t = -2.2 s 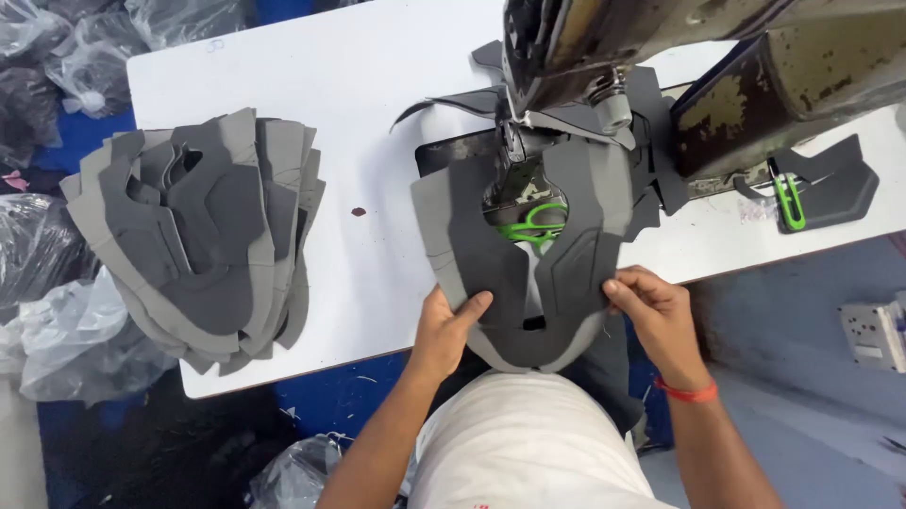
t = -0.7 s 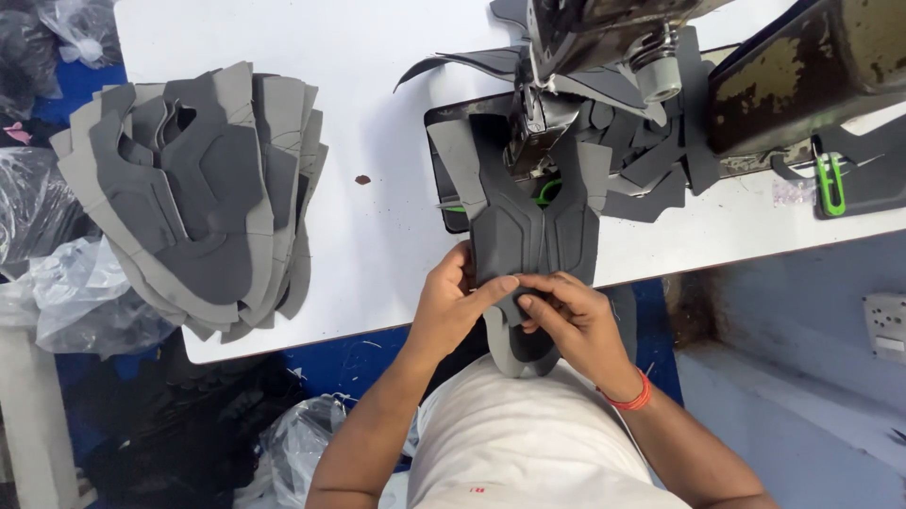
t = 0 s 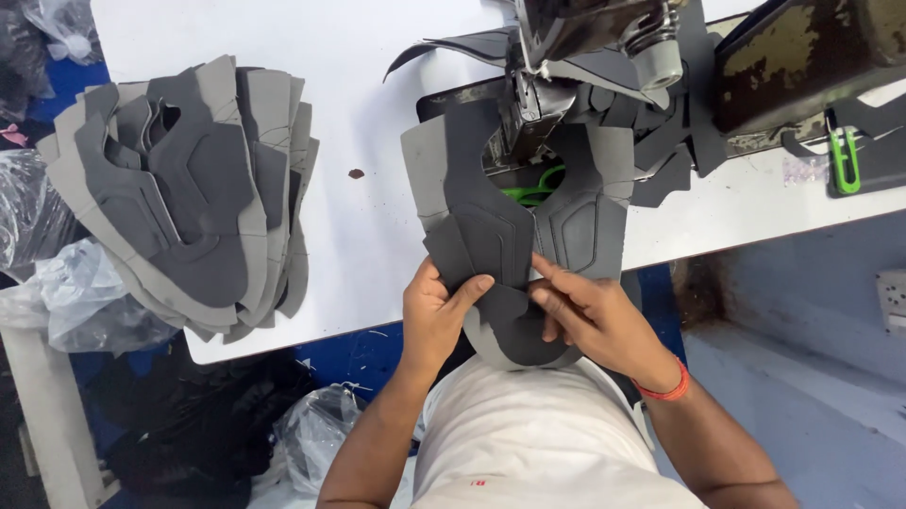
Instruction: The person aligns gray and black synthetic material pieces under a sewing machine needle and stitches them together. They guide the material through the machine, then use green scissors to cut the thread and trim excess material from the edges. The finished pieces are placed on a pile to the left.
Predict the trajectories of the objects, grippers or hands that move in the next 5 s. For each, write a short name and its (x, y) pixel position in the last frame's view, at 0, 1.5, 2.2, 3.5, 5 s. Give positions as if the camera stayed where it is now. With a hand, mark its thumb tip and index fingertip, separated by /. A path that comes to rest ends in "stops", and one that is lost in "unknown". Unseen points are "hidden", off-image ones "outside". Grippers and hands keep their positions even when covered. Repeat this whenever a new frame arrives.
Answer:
gray and black shoe upper: (521, 247) (522, 244) (521, 246) (519, 245) (540, 238)
black overlay strip: (503, 301) (539, 301) (545, 303) (546, 302) (534, 304)
left hand: (487, 280)/(477, 254) (514, 286)/(511, 269) (518, 288)/(512, 275) (518, 290)/(513, 276) (491, 275)/(453, 216)
right hand: (542, 296)/(527, 257) (586, 292)/(592, 258) (589, 296)/(591, 271) (584, 296)/(585, 271) (575, 308)/(579, 275)

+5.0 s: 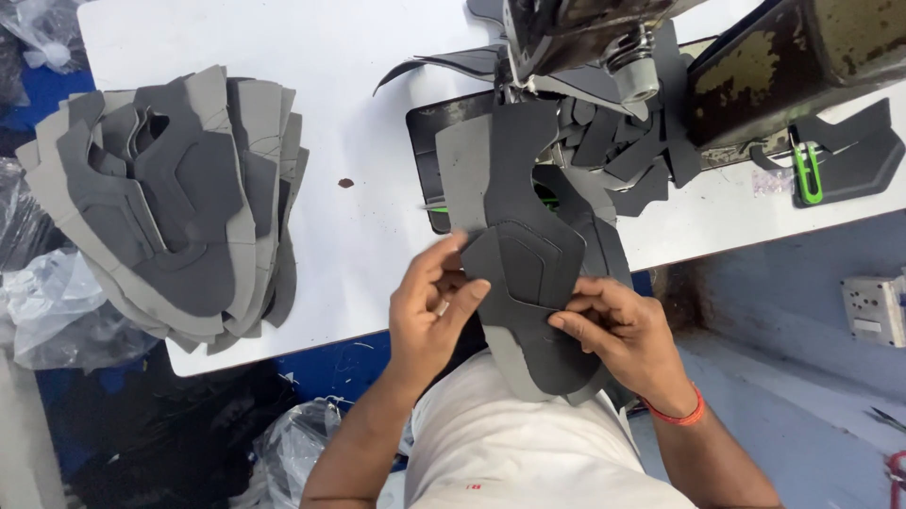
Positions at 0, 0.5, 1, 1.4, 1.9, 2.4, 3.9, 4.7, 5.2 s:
gray and black shoe upper: (527, 252) (526, 249) (523, 248) (520, 251) (524, 237) (534, 218) (535, 156) (531, 138) (524, 129)
black overlay strip: (521, 317) (521, 315) (519, 314) (518, 314) (528, 300) (534, 281) (532, 182) (522, 155) (517, 140)
left hand: (479, 289)/(442, 232) (479, 267)/(464, 275) (477, 261)/(454, 242) (480, 255)/(475, 250) (495, 235)/(498, 226) (507, 208)/(504, 208) (491, 98)/(479, 114) (505, 90)/(490, 66) (493, 145)/(455, 94)
right hand: (561, 319)/(564, 287) (562, 321)/(561, 290) (559, 319)/(566, 265) (556, 320)/(564, 260) (565, 311)/(572, 255) (572, 297)/(581, 241) (564, 197)/(576, 137) (559, 166)/(572, 108) (546, 139)/(559, 116)

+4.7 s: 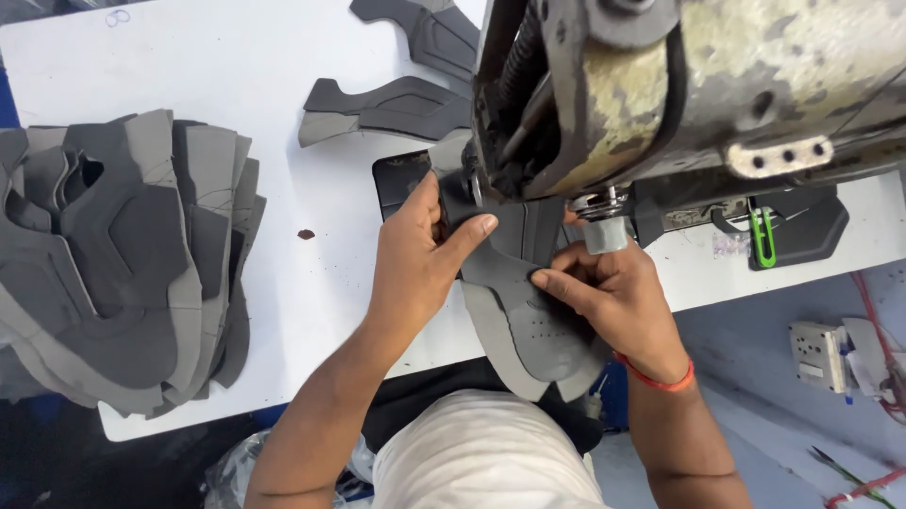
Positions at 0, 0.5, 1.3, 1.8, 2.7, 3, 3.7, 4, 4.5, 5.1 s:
gray and black shoe upper: (517, 254) (509, 241) (504, 237) (449, 246) (451, 267) (446, 263) (448, 247) (449, 242) (463, 251) (473, 246)
black overlay strip: (507, 271) (502, 252) (497, 222) (463, 224) (470, 237) (468, 234) (463, 232) (464, 231) (463, 236) (473, 236)
left hand: (492, 218)/(476, 183) (477, 259)/(439, 200) (465, 214)/(436, 150) (456, 184)/(481, 128) (469, 237)/(460, 157) (463, 235)/(456, 154) (466, 204)/(473, 140) (462, 188)/(467, 125) (456, 190)/(461, 131) (455, 201)/(456, 163)
right hand: (543, 279)/(556, 216) (531, 253)/(544, 226) (520, 229)/(539, 234) (484, 241)/(506, 247) (529, 234)/(507, 216) (534, 224)/(500, 212) (540, 218)/(507, 197) (519, 414)/(491, 409) (516, 277)/(487, 285) (517, 286)/(515, 263)

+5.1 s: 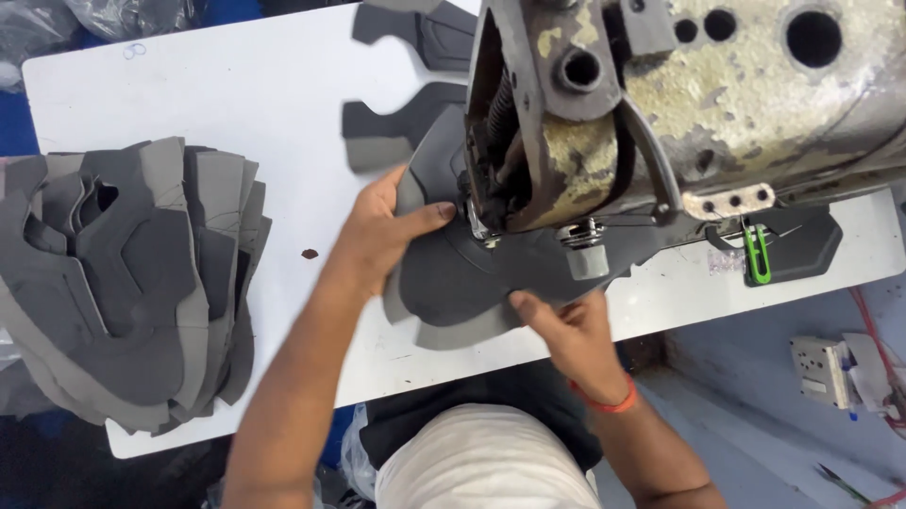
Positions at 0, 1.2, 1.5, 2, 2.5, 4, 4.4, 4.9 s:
gray and black shoe upper: (474, 262) (464, 236) (467, 234) (473, 236) (475, 243) (475, 243) (475, 243) (449, 240)
gray and black shoe upper: (425, 110) (425, 110) (425, 110) (425, 110) (370, 95) (356, 247) (316, 71) hidden
green scissors: (482, 272) (482, 272) (482, 272) (482, 272) (470, 297) (440, 331) (477, 299) (491, 296)
left hand: (457, 219)/(458, 182) (455, 222)/(407, 175) (456, 223)/(408, 174) (413, 221)/(412, 197) (383, 152)/(387, 126) (347, 296)/(349, 276) (331, 239)/(358, 244) (432, 227)/(442, 227)
right hand: (517, 300)/(516, 277) (574, 232)/(568, 224) (566, 230)/(575, 214) (572, 250)/(563, 236) (530, 311)/(517, 294) (464, 361)/(474, 348) (512, 327)/(513, 298) (518, 312)/(541, 246)

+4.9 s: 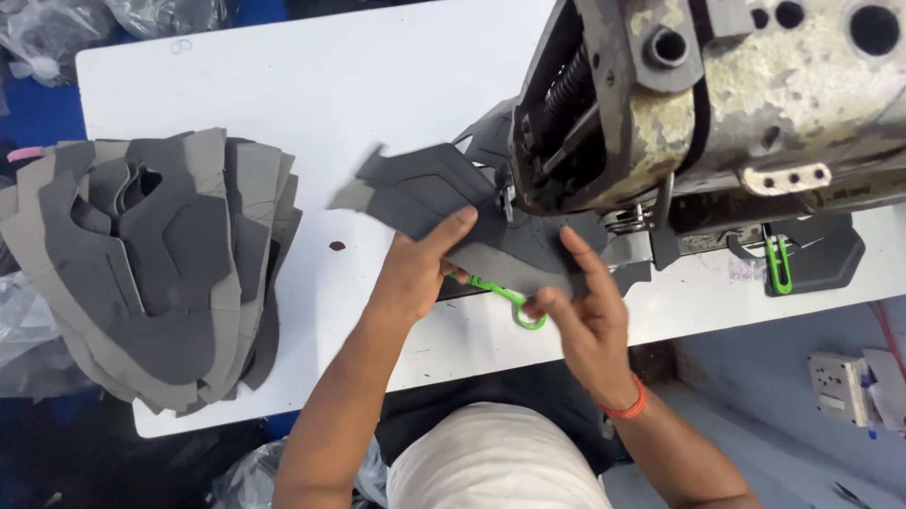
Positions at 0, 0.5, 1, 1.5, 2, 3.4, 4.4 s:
gray and black shoe upper: (481, 219) (460, 212) (435, 172) (429, 171) (438, 175) (458, 187) (458, 187)
gray and black shoe upper: (130, 269) (130, 269) (130, 269) (130, 269) (130, 269) (136, 289) (237, 344)
black overlay strip: hidden hidden hidden hidden hidden (660, 273) (437, 404)
left hand: (463, 208)/(470, 211) (471, 223)/(480, 239) (463, 185)/(474, 197) (472, 179)/(472, 170) (464, 218)/(454, 211) (145, 310)/(130, 309) (228, 428)/(197, 389)
right hand: (543, 296)/(566, 233) (561, 263)/(557, 263) (567, 211)/(565, 211) (574, 278)/(569, 264) (553, 323)/(552, 312) (694, 299)/(692, 296) (458, 429)/(448, 416)

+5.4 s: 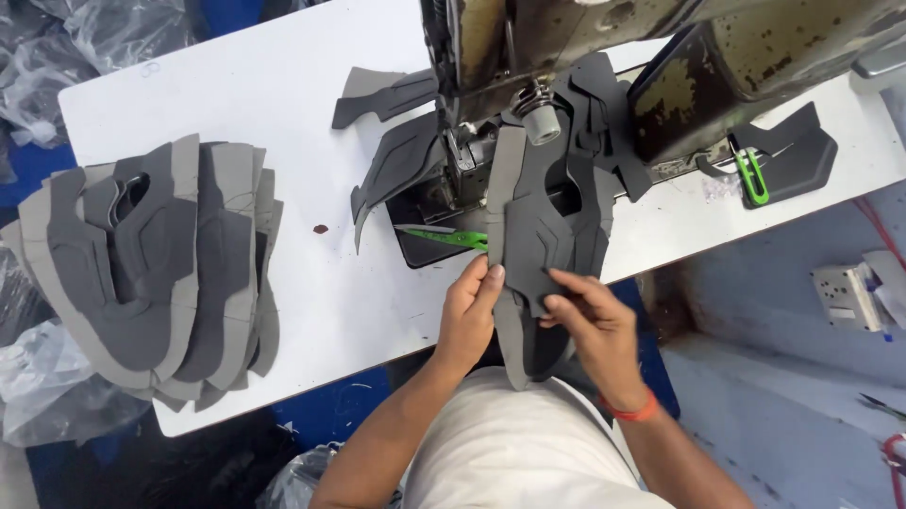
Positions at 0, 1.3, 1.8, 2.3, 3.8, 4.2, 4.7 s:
gray and black shoe upper: (541, 240) (492, 264) (456, 278) (462, 278) (469, 271) stops
black overlay strip: (535, 266) (493, 330) (460, 333) (467, 332) (502, 331) stops
left hand: (499, 268)/(514, 261) (487, 331)/(484, 311) (436, 318)/(433, 309) (450, 322)/(436, 308) (463, 319)/(460, 307) stops
right hand: (557, 302)/(557, 273) (555, 305)/(541, 280) (487, 339)/(481, 298) (490, 334)/(486, 301) (546, 307)/(557, 263) (544, 305)/(554, 261) (547, 301)/(560, 250)

